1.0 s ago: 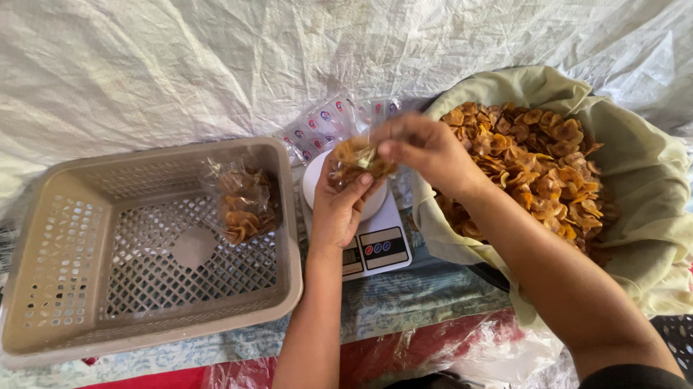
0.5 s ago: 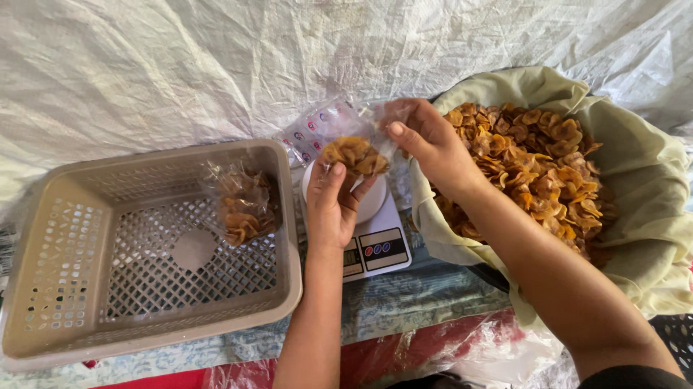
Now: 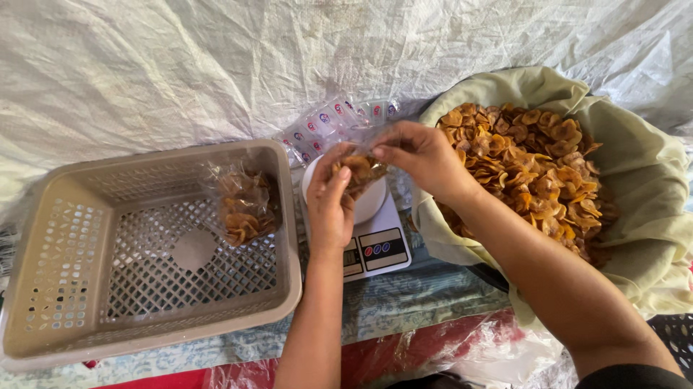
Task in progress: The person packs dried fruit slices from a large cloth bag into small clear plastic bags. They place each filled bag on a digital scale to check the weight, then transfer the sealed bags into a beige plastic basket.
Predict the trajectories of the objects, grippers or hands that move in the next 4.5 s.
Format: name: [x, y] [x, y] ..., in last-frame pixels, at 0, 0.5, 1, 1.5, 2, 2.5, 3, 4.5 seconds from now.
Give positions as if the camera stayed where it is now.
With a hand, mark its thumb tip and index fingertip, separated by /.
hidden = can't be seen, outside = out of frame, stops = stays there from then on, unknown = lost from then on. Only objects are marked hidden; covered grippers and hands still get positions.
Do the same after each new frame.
clear bag filled with dried fruit slices: [360, 170] [358, 173] [345, 167] [230, 246] [247, 252] stops
empty small clear plastic bag: hidden hidden hidden hidden hidden hidden [342, 116] [364, 186]
left hand: [344, 170]/[343, 146] [355, 170]/[351, 158] [307, 178]/[312, 152] [309, 169]/[329, 157] [308, 166]/[329, 155] [302, 170]/[318, 157] [303, 171]/[321, 158] [342, 166]/[351, 179]
right hand: [376, 154]/[372, 150] [378, 160]/[370, 150] [346, 145]/[344, 143] [237, 229]/[245, 227] [260, 224]/[261, 210] [370, 113]/[362, 110] [348, 108]/[354, 98] [363, 177]/[363, 138]

